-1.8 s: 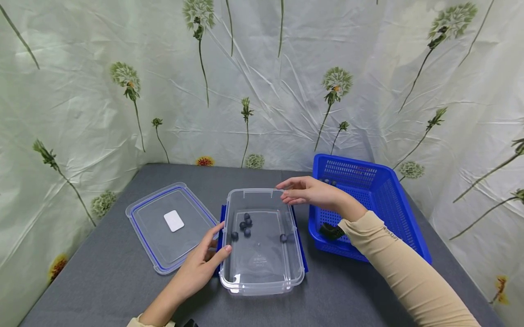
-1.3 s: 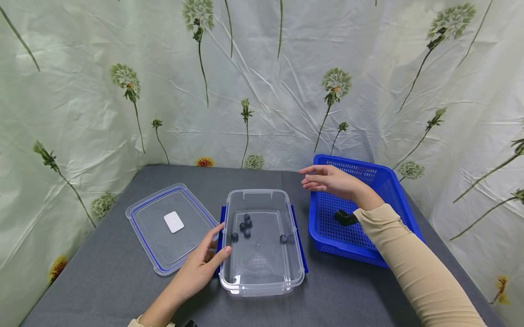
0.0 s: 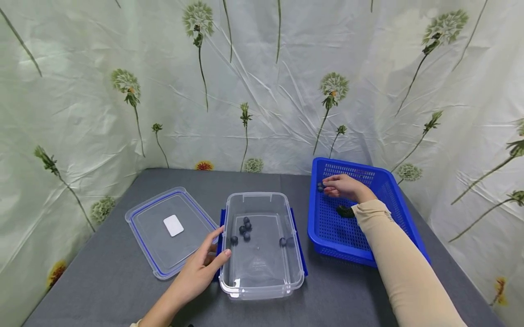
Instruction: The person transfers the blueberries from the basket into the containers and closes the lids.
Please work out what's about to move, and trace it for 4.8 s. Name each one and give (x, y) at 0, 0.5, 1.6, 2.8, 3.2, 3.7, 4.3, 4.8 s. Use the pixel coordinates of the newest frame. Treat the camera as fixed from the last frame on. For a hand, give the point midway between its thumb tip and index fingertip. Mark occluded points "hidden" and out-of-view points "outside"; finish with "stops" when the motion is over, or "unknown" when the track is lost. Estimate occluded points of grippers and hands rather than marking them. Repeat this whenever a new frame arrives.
blueberry: (320, 188) (320, 188) (321, 195) (321, 187) (319, 185) (319, 185) (314, 181) (303, 183)
right hand: (323, 184) (319, 188) (316, 190) (319, 187) (318, 184) (319, 185) (315, 181) (304, 183)

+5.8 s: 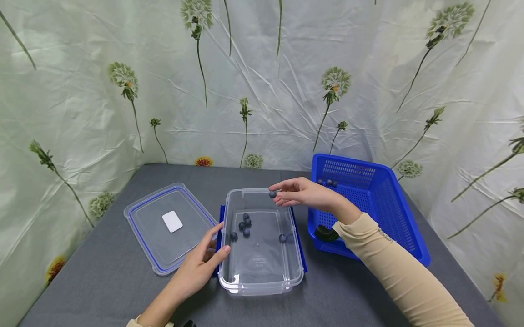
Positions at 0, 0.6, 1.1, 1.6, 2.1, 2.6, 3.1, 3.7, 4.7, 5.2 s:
blueberry: (273, 194) (262, 204) (263, 212) stops
right hand: (272, 193) (261, 202) (260, 203) (264, 197) (282, 183) (301, 170) (315, 165) (321, 174) (318, 182) (317, 183)

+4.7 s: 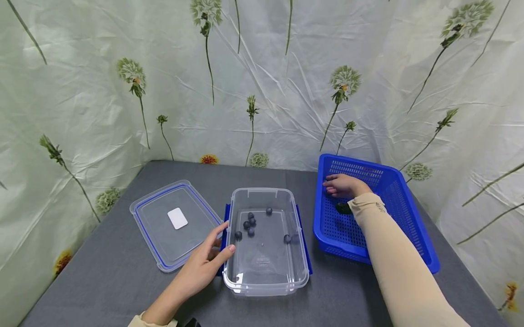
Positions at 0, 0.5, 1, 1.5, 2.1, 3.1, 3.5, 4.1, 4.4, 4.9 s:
blueberry: (325, 184) hidden hidden hidden (328, 184) (330, 180) (325, 183) (311, 190) (306, 193) (293, 198)
right hand: (324, 183) (323, 184) (324, 185) (324, 185) (326, 182) (329, 179) (324, 182) (311, 189) (306, 192) (293, 197)

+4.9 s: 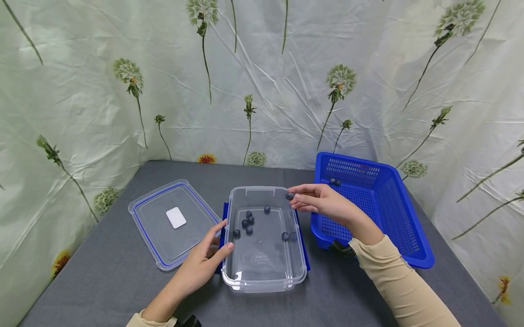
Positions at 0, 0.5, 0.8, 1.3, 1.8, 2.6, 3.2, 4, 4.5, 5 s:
blueberry: (290, 196) (278, 199) (272, 202) (264, 205) (255, 207) stops
right hand: (291, 195) (279, 199) (272, 202) (264, 204) (264, 203) (276, 195) (300, 179) (319, 167) (326, 166) (331, 171)

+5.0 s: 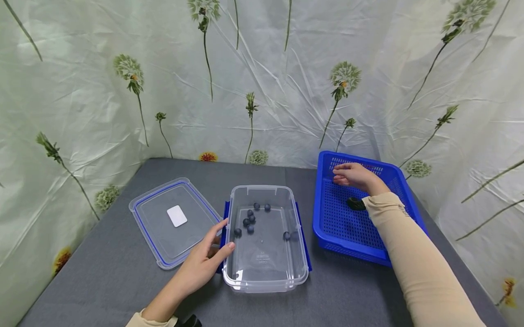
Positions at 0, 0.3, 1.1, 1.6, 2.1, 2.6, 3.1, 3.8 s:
right hand: (334, 170) (335, 174) (334, 180) stops

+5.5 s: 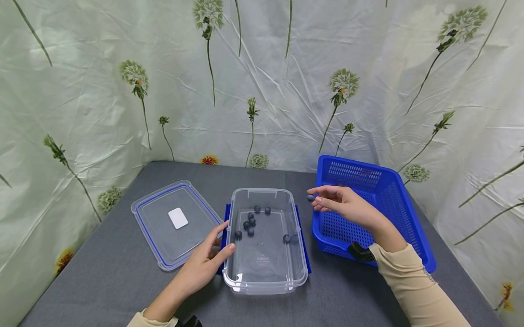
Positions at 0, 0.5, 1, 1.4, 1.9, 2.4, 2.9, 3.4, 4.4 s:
blueberry: (311, 197) (297, 205) (282, 210) (272, 214) (264, 215) (257, 234) stops
right hand: (311, 197) (297, 205) (281, 211) (271, 215) (262, 217) (261, 218) (266, 213) (289, 194) (336, 176)

